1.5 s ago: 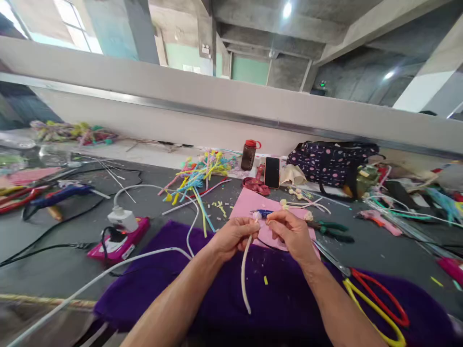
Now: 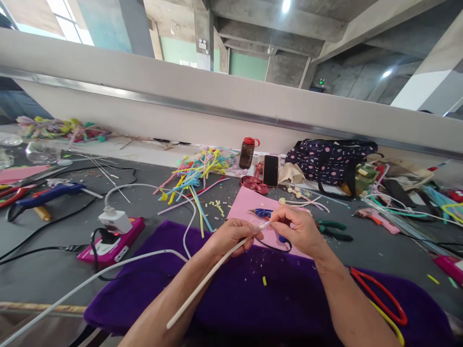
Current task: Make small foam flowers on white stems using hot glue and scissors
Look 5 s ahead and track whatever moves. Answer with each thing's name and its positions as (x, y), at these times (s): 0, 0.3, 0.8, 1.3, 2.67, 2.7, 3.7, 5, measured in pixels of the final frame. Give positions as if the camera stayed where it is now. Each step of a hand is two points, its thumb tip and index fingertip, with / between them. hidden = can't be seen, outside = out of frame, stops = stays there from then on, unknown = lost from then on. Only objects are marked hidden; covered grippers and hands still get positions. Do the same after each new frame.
white stem with small pink flower: (216, 269) (216, 271) (216, 272) (216, 272) (221, 270) (221, 270) (220, 273) (226, 275)
left hand: (260, 229)/(263, 239) (262, 231)/(263, 242) (262, 233)/(263, 244) (263, 235)/(264, 246) (260, 228)/(262, 241) (261, 229)/(262, 242) (261, 230)/(264, 245) (263, 231)/(260, 251)
right hand: (273, 224)/(272, 228) (272, 226)/(271, 231) (273, 230)/(270, 235) (272, 230)/(268, 235) (273, 235)/(267, 215) (273, 238)/(267, 216) (270, 244)/(265, 218) (266, 242)/(262, 231)

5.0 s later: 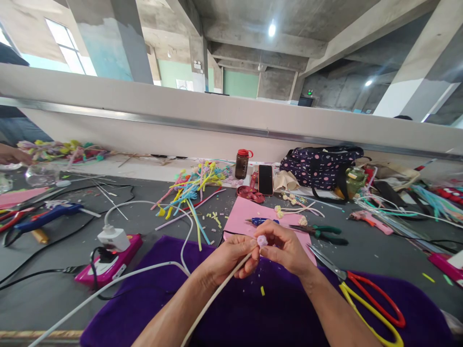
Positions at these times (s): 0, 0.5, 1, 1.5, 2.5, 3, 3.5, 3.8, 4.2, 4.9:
white stem with small pink flower: (223, 285) (231, 275) (257, 279) (255, 281) (249, 281) (248, 281) (248, 281) (248, 281) (249, 276) (243, 279)
left hand: (257, 240)/(255, 260) (252, 236)/(255, 247) (255, 240)/(259, 241) (258, 245)/(257, 249) (261, 245)/(255, 247) (262, 245)/(256, 249) (262, 246)/(257, 250) (263, 245)/(258, 250) (250, 238)/(251, 243) (252, 237)/(253, 241)
right hand: (259, 250)/(256, 239) (266, 244)/(259, 224) (260, 239)/(260, 238) (263, 240)/(261, 240) (256, 246)/(255, 233) (257, 244)/(255, 234) (258, 242)/(255, 235) (258, 243)/(255, 236) (274, 231)/(267, 216) (356, 292)/(347, 284)

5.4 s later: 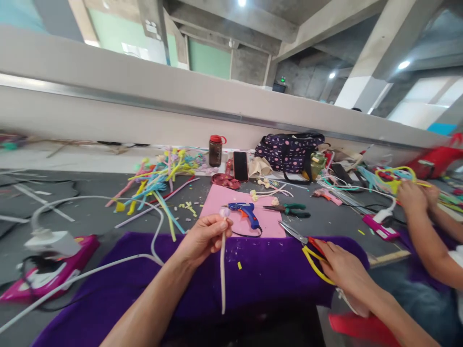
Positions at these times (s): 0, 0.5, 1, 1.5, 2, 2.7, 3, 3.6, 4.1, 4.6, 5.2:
white stem with small pink flower: (223, 261) (225, 271) (227, 260) (237, 252) hidden hidden hidden (238, 243) stops
scissors with red and yellow handles: (307, 246) (321, 246) (258, 222) (241, 232) (241, 239) (242, 238) (243, 239) (246, 240) (248, 241) (250, 241) (252, 241)
right hand: (325, 260)/(313, 242) (327, 256)/(325, 233) (277, 241)/(265, 199) (247, 247)/(242, 217) (241, 256)/(244, 221) (241, 256)/(244, 222) (240, 255)/(243, 222) (244, 257)/(242, 225) (244, 257)/(243, 226) (244, 258)/(245, 226) (247, 257)/(247, 227)

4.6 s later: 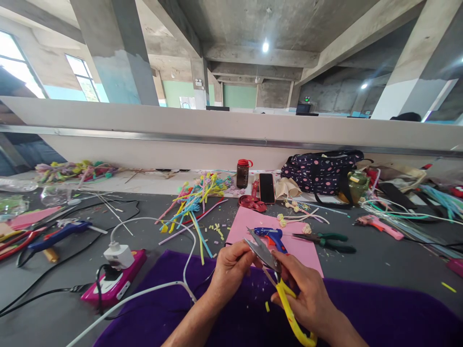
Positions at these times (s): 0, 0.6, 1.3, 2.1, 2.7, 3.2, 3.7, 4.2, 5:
scissors with red and yellow handles: (279, 278) (282, 278) (290, 277) (276, 275) (270, 274) (272, 273) (272, 273) (272, 275) (273, 278)
right hand: (274, 294)/(273, 256) (277, 294)/(276, 257) (286, 292)/(283, 256) (272, 289)/(276, 254) (266, 286)/(272, 252) (268, 285)/(272, 252) (269, 286)/(271, 253) (270, 290)/(272, 253) (269, 291)/(271, 256)

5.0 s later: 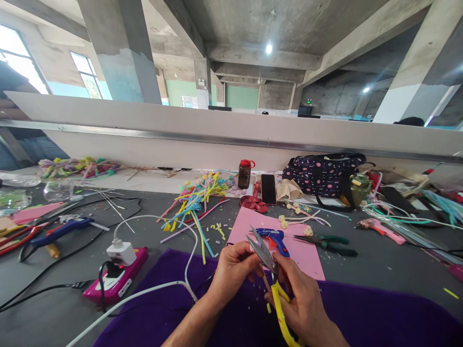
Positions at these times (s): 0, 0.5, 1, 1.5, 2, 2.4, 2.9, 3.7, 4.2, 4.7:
scissors with red and yellow handles: (276, 279) (278, 281) (280, 283) (282, 285) (283, 285) (283, 285) (283, 284) (282, 281) (282, 285) (284, 287)
right hand: (272, 292)/(274, 257) (274, 297)/(273, 261) (276, 297)/(275, 262) (280, 300)/(276, 264) (280, 300)/(278, 264) (280, 302)/(280, 263) (280, 303)/(281, 263) (278, 299)/(280, 260) (280, 302)/(278, 265) (281, 302)/(277, 266)

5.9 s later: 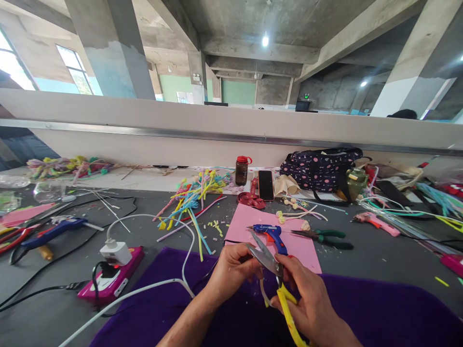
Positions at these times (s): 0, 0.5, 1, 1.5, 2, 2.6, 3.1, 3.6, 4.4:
white stem with small pink flower: (262, 283) (262, 283) (262, 284) (257, 291) (259, 292) (263, 289) (255, 291) (254, 289) (257, 289)
scissors with red and yellow handles: (280, 280) (280, 280) (291, 280) (294, 277) (284, 278) (290, 261) (275, 261) (278, 267) (265, 268)
left hand: (265, 260)/(265, 265) (265, 260)/(267, 262) (263, 257)/(262, 259) (255, 254)/(259, 259) (257, 257)/(262, 265) (249, 248)/(261, 256) (250, 250)/(261, 254) (252, 247)/(251, 251) (250, 249)/(249, 252)
right hand: (277, 296)/(277, 260) (276, 297)/(277, 261) (286, 291)/(282, 260) (288, 292)/(282, 258) (281, 298)/(278, 259) (274, 279)/(277, 250) (256, 270)/(262, 248) (262, 277)/(270, 247) (267, 279)/(266, 244)

